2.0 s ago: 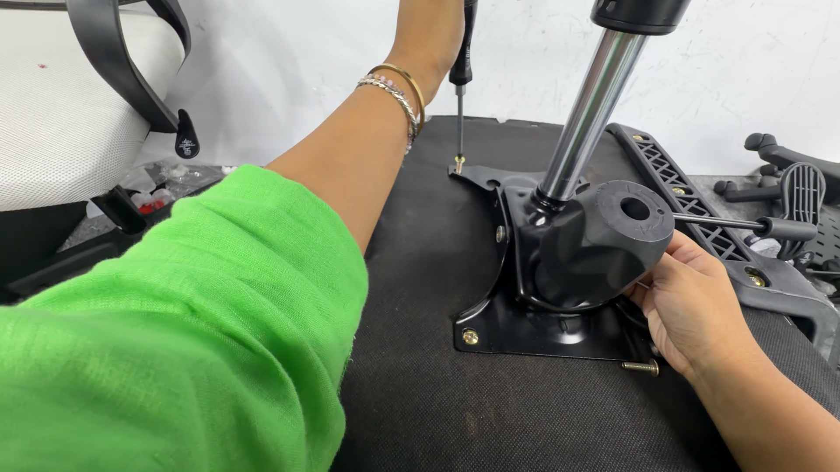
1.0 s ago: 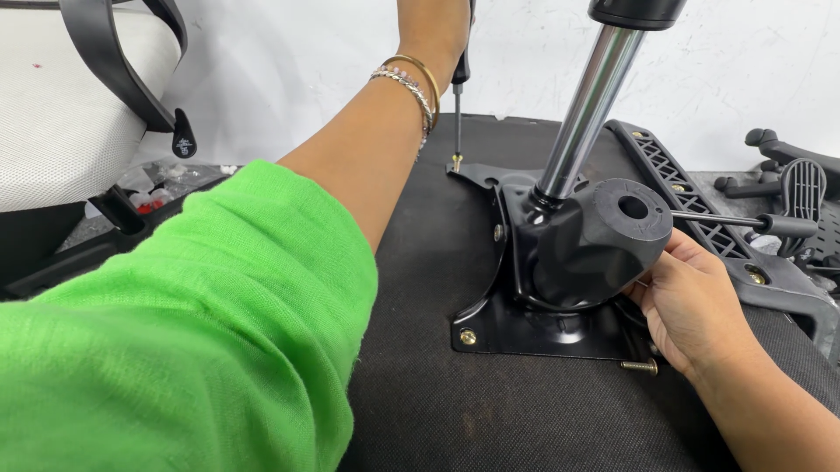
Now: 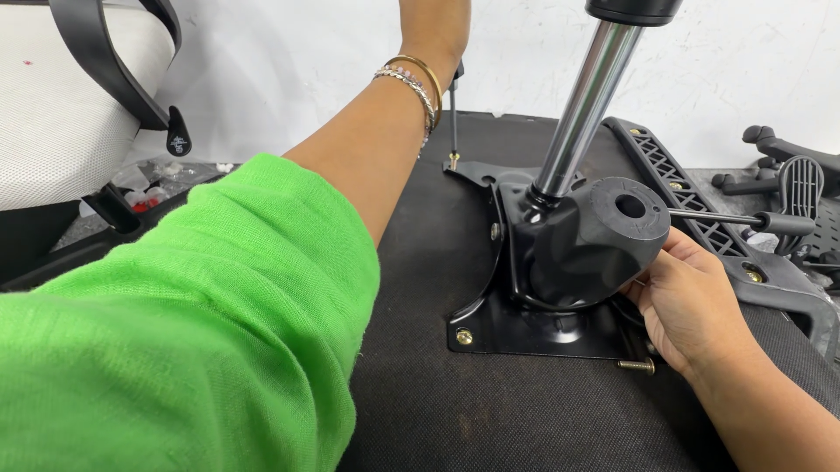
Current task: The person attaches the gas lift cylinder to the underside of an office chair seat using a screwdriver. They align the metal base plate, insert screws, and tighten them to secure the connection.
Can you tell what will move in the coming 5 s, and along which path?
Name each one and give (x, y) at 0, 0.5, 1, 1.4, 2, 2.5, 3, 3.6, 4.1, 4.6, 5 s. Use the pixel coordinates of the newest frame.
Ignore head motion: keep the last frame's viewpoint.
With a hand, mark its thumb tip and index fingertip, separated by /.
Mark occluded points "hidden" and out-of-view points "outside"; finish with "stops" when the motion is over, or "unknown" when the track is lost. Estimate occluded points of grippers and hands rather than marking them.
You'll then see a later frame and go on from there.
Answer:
black-handled screwdriver: (457, 71) (516, 25) (456, 96) (453, 95) (460, 78) (461, 72) (452, 83) (434, 97) (433, 97) (441, 100) (447, 94)
brass screw: (454, 160) (454, 159) (453, 159) (454, 160) (453, 162) (454, 161) (451, 174) (453, 184) stops
left hand: outside/(459, 25) (528, 9)/(504, 14) (462, 15)/(459, 41) outside/(459, 35) outside/(459, 26) outside/(455, 24) outside outside (439, 17)/(412, 1) (435, 2)/outside (459, 2)/outside
right hand: (629, 238)/(617, 232) (626, 236)/(614, 226) (631, 235)/(620, 227) (630, 235)/(617, 229) (631, 237)/(617, 232) (631, 237)/(617, 232) (624, 249)/(606, 242) (607, 263)/(602, 266) stops

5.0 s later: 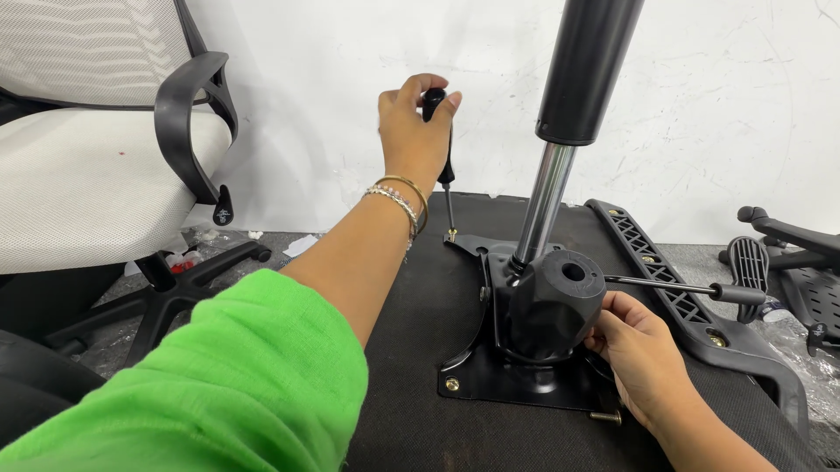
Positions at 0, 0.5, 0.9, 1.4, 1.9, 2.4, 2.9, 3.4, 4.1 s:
black-handled screwdriver: (446, 165) (447, 165) (451, 170) (435, 90) (444, 162) (444, 161) (444, 168) stops
left hand: (454, 101)/(444, 91) (446, 88)/(447, 79) (452, 91)/(447, 80) (445, 78)/(450, 75) (440, 77)/(444, 71) (438, 74)/(442, 61) (442, 72)/(446, 72) (437, 79)/(436, 75) (440, 72)/(445, 72)

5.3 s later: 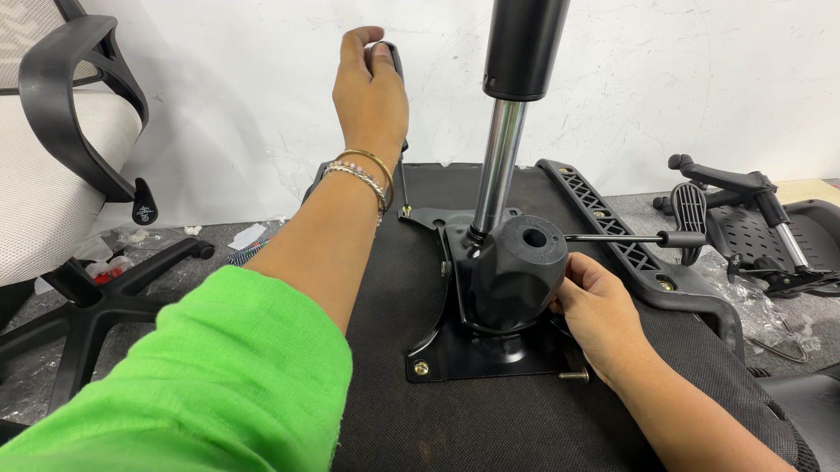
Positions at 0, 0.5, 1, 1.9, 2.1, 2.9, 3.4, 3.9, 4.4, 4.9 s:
black-handled screwdriver: (403, 144) (399, 146) (377, 62) (380, 59) (378, 59) (375, 62) (378, 66) (378, 63) (373, 66) (398, 143)
left hand: (379, 44)/(386, 39) (369, 31)/(383, 37) (393, 52)/(384, 40) (398, 49)/(392, 50) (392, 43)/(380, 34) (391, 53)/(382, 38) (399, 52)/(382, 40) (388, 50)/(387, 35) (400, 56)/(383, 40) (403, 51)/(391, 44)

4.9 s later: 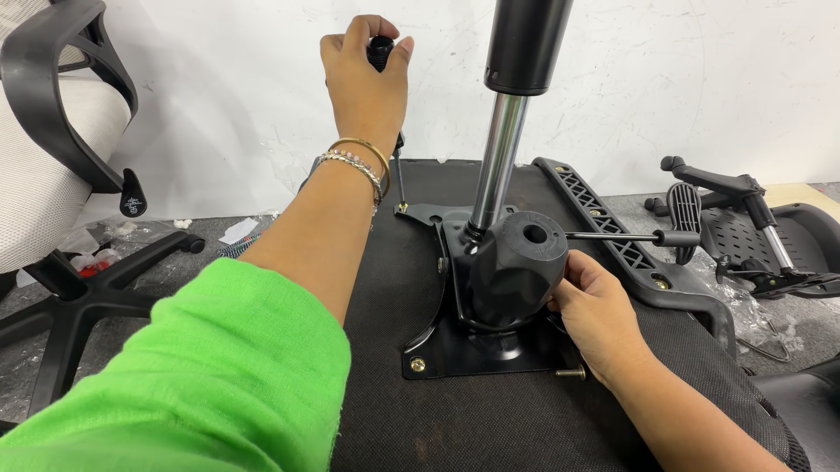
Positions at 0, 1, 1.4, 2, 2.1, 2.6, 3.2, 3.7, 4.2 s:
left hand: (404, 44)/(392, 36) (394, 40)/(398, 33) (399, 48)/(391, 41) (384, 46)/(380, 36) (383, 47)/(382, 38) (379, 50)/(390, 38) (403, 44)/(399, 40) (416, 51)/(398, 49) (424, 51)/(406, 51)

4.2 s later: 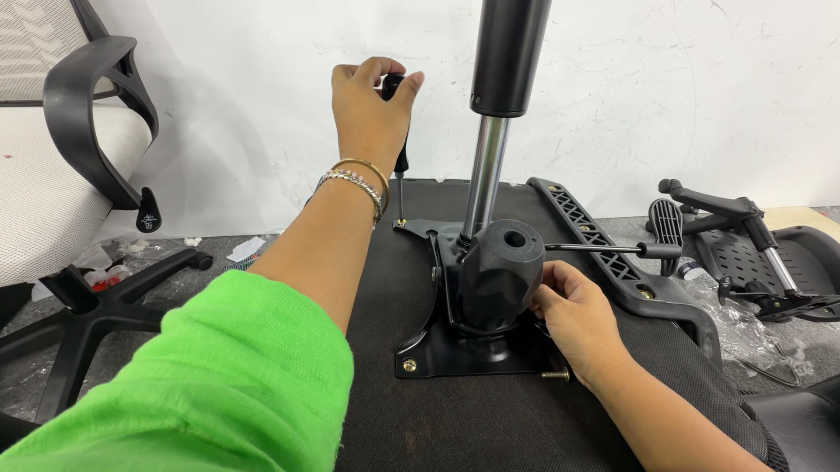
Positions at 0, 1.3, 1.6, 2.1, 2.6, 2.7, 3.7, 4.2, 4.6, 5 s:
left hand: (419, 78)/(403, 78) (398, 69)/(397, 62) (403, 74)/(394, 73) (402, 78)/(385, 69) (394, 70)/(386, 67) (387, 68)/(386, 64) (402, 75)/(384, 56) (399, 68)/(394, 58) (403, 66)/(393, 58) (398, 67)/(385, 59)

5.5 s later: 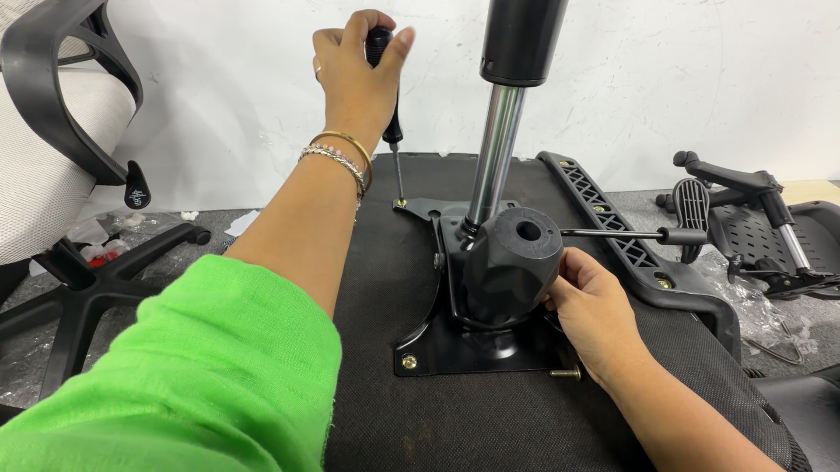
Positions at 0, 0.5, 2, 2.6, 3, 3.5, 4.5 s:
left hand: (402, 37)/(392, 28) (399, 39)/(383, 30) (396, 41)/(382, 27) (409, 44)/(407, 33) (409, 56)/(400, 38) (405, 65)/(391, 54) (403, 61)/(394, 41)

